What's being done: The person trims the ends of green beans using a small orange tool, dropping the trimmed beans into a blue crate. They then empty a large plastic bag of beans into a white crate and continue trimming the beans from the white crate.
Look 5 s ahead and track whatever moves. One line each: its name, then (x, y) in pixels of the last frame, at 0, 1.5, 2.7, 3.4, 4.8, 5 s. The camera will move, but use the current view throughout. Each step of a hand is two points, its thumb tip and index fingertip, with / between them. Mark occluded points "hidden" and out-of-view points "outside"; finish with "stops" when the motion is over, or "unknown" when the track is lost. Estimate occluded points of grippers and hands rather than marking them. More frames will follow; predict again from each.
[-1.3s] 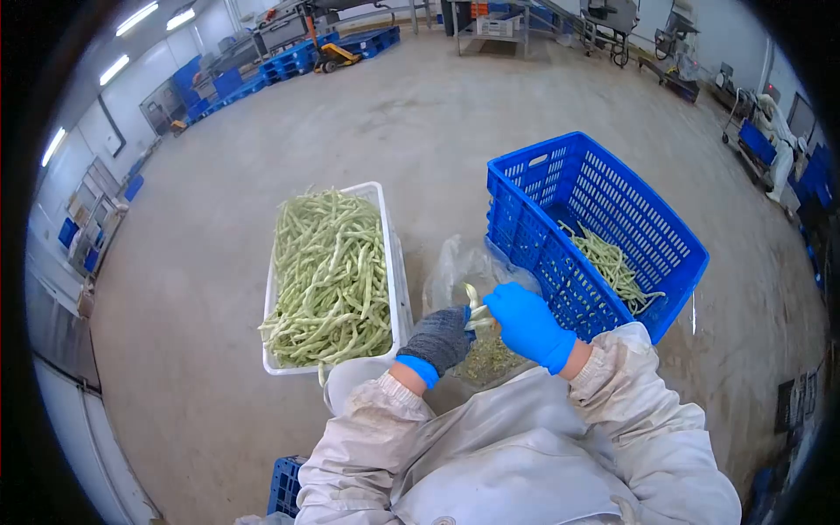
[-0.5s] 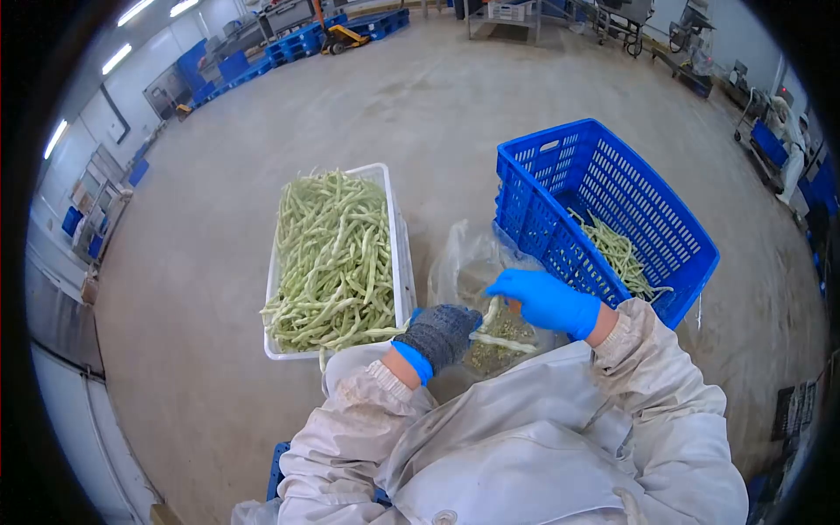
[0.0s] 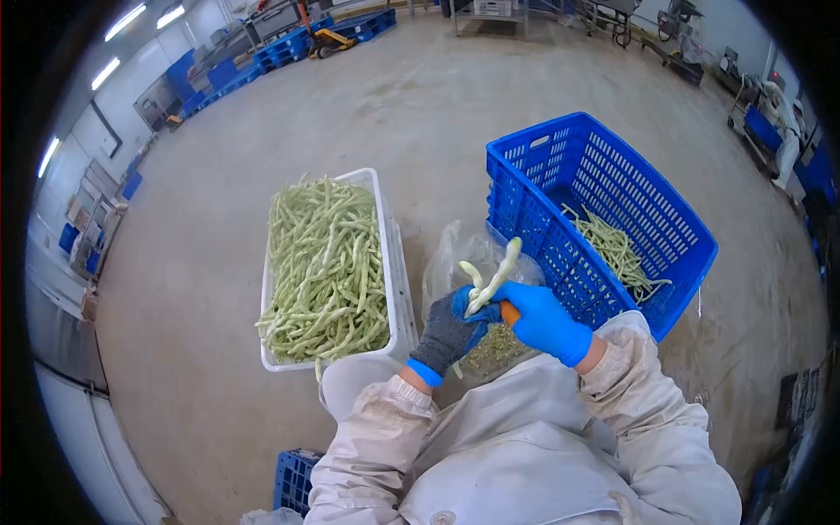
small orange trimming tool: (509, 314) (513, 314) (519, 340) (520, 309) (480, 319) (489, 312)
small bunch of green beans: (478, 301) (460, 310) (459, 321) (404, 292) (406, 293) (422, 304)
left hand: (495, 317)/(483, 300) (483, 311)/(489, 306) (468, 304)/(479, 304) (409, 268)/(413, 262) (391, 270)/(401, 260) (409, 282)/(424, 271)
right hand: (503, 307)/(494, 298) (502, 302)/(489, 307) (506, 339)/(501, 345) (518, 307)/(502, 278) (468, 320)/(459, 316) (486, 310)/(481, 305)

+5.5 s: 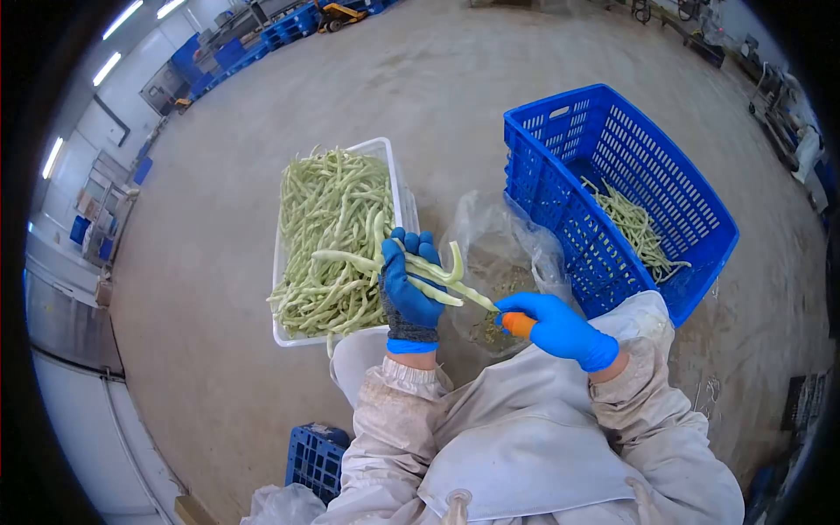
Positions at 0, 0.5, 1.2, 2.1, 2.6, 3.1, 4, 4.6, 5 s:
small orange trimming tool: (518, 324) (511, 322) (501, 318) (553, 312) (590, 271) (561, 273) (533, 312) (523, 308) (535, 299)
small bunch of green beans: (412, 268) (461, 289) (430, 267) (510, 277) (532, 304) (434, 266) hidden hidden hidden
white crate of green beans: (339, 244) (339, 244) (339, 244) (339, 244) (339, 244) (339, 244) (339, 244) (336, 218) (344, 222)
left hand: (386, 247)/(397, 233) (465, 263)/(483, 262) (431, 242)/(435, 237) (504, 250)/(517, 249) (541, 277)/(558, 268) (427, 239)/(432, 214) (428, 174)/(406, 158) (422, 257)/(396, 254) (405, 284)/(388, 262)
right hand: (509, 324)/(496, 311) (512, 325)/(502, 320) (500, 316)/(483, 294) (547, 303)/(539, 296) (592, 268)/(589, 256) (568, 257)/(566, 242) (527, 312)/(523, 299) (520, 306)/(515, 298) (530, 301)/(526, 290)

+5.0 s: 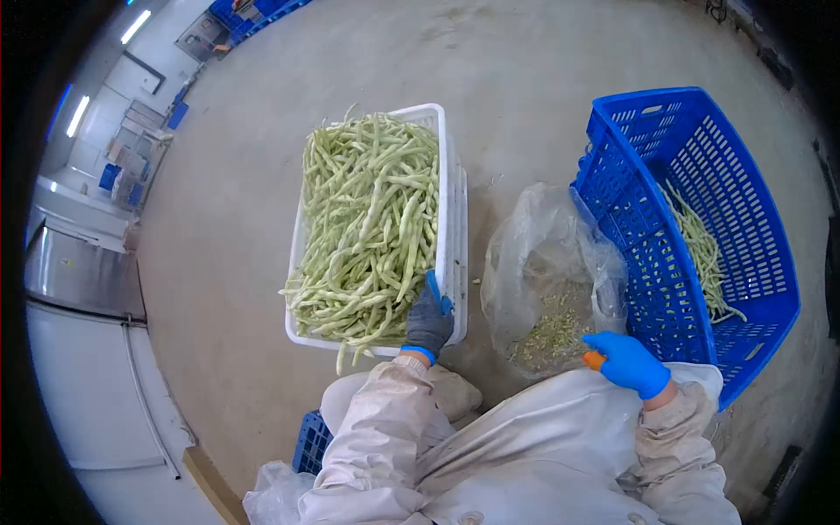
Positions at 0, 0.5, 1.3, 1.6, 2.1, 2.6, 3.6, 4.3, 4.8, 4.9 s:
small orange trimming tool: (593, 360) (608, 369) (606, 373) (601, 382) (598, 377) (595, 372) (586, 360) stops
white crate of green beans: (371, 234) (347, 220) (354, 185) (354, 185) (398, 166) (352, 255) (359, 248) (370, 245) stops
left hand: (444, 300)/(426, 271) (369, 285)/(364, 282) (488, 198)/(484, 194) (509, 127)/(479, 99) (433, 207)/(428, 199) (498, 276)/(488, 243) (350, 313)/(322, 275) (354, 295)/(344, 273) (335, 291)/(328, 267) (337, 290)/(330, 269)
right hand: (587, 363)/(586, 345) (601, 371)/(601, 349) (599, 370)/(599, 354) (596, 378)/(595, 361) (591, 388)/(594, 379) (587, 374)/(587, 361) (584, 362)/(582, 350) stops

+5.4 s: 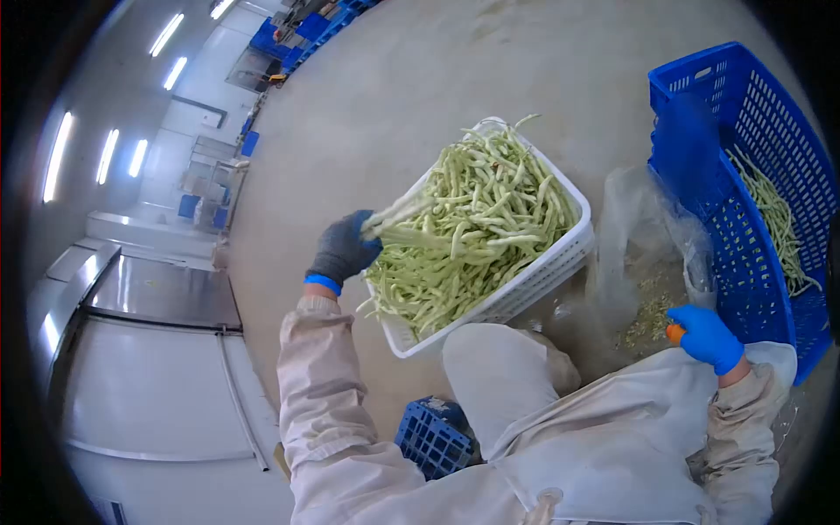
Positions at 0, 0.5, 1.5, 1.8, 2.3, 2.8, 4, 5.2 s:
small orange trimming tool: (676, 332) (678, 336) (404, 226) (384, 199) (431, 172) (473, 124) (497, 193) (661, 260)
large bunch of green beans: (391, 226) (292, 205) (261, 216) (297, 210) (386, 200) (369, 195) (498, 250) (579, 323)
left hand: (382, 242)/(378, 219) (282, 196)/(274, 179) (265, 220)/(256, 201) (286, 211)/(289, 186) (372, 218)/(387, 185) (362, 217)/(339, 192) (504, 244)/(517, 232) (587, 313)/(605, 292)
right hand: (674, 332)/(672, 317) (675, 335)/(674, 319) (391, 224)/(404, 136) (362, 206)/(367, 186) (415, 170)/(415, 171) (460, 130)/(460, 124) (486, 181)/(485, 169) (659, 250)/(637, 222)

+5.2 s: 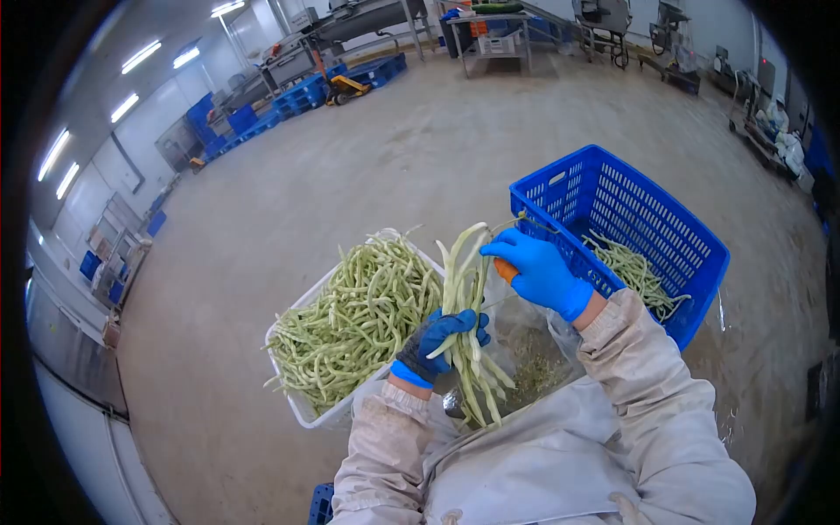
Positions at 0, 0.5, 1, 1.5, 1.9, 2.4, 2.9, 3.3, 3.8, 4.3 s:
small orange trimming tool: (505, 269) (526, 279) (560, 264) (549, 275) (560, 272) (600, 274) (563, 296) (627, 231) (533, 320) (527, 310)
large bunch of green beans: (463, 323) (469, 326) (481, 332) (483, 335) (498, 339) (501, 356) (490, 346) (486, 353) (493, 343) (500, 339)
left hand: (467, 315)/(478, 307) (474, 318)/(482, 310) (489, 334)/(498, 316) (497, 344)/(500, 321) (512, 350)/(518, 333) (521, 371)/(520, 341) (505, 354)/(506, 331) (502, 365)/(506, 342) (510, 358)/(506, 335) (519, 352)/(510, 333)
right hand: (504, 265)/(487, 250) (530, 276)/(518, 271) (554, 256)/(546, 259) (547, 275)/(538, 260) (551, 265)/(544, 262) (594, 269)/(586, 262) (564, 297)/(546, 280) (614, 239)/(610, 225) (530, 316)/(520, 309) (524, 311)/(521, 305)

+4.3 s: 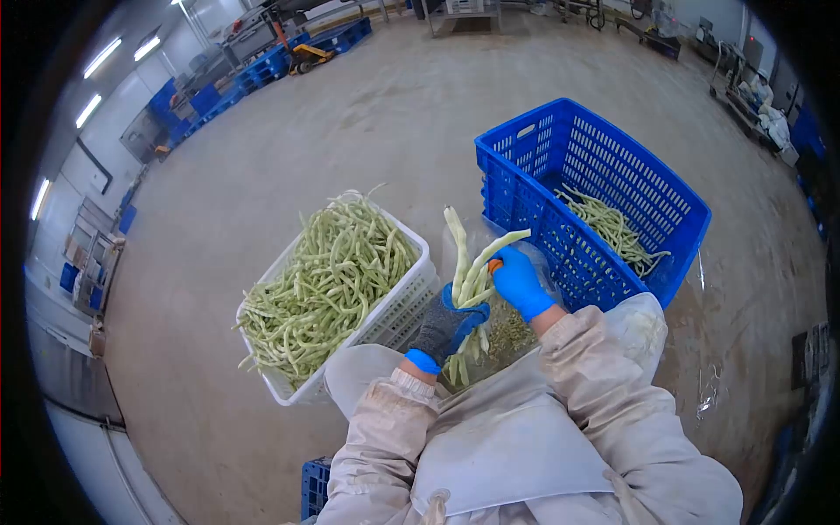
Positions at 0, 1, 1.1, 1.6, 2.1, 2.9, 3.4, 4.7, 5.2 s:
small orange trimming tool: (495, 265) (501, 292) (500, 293) (500, 291) (500, 293) (496, 298) (488, 295) (504, 290) (510, 290)
large bunch of green beans: (467, 297) (464, 314) (465, 314) (466, 316) (467, 314) (459, 316) (466, 315) (474, 317) (472, 326)
left hand: (487, 310)/(478, 291) (486, 324)/(479, 300) (485, 325)/(477, 300) (486, 326)/(482, 305) (483, 323)/(486, 308) (476, 331)/(479, 313) (484, 321)/(483, 316) (491, 330)/(488, 313) (480, 333)/(484, 316)
right hand: (492, 266)/(488, 260) (494, 286)/(486, 279) (493, 292)/(484, 283) (491, 288)/(488, 281) (492, 288)/(487, 281) (488, 303)/(479, 299) (489, 293)/(492, 289) (499, 291)/(496, 287) (503, 290)/(499, 291)

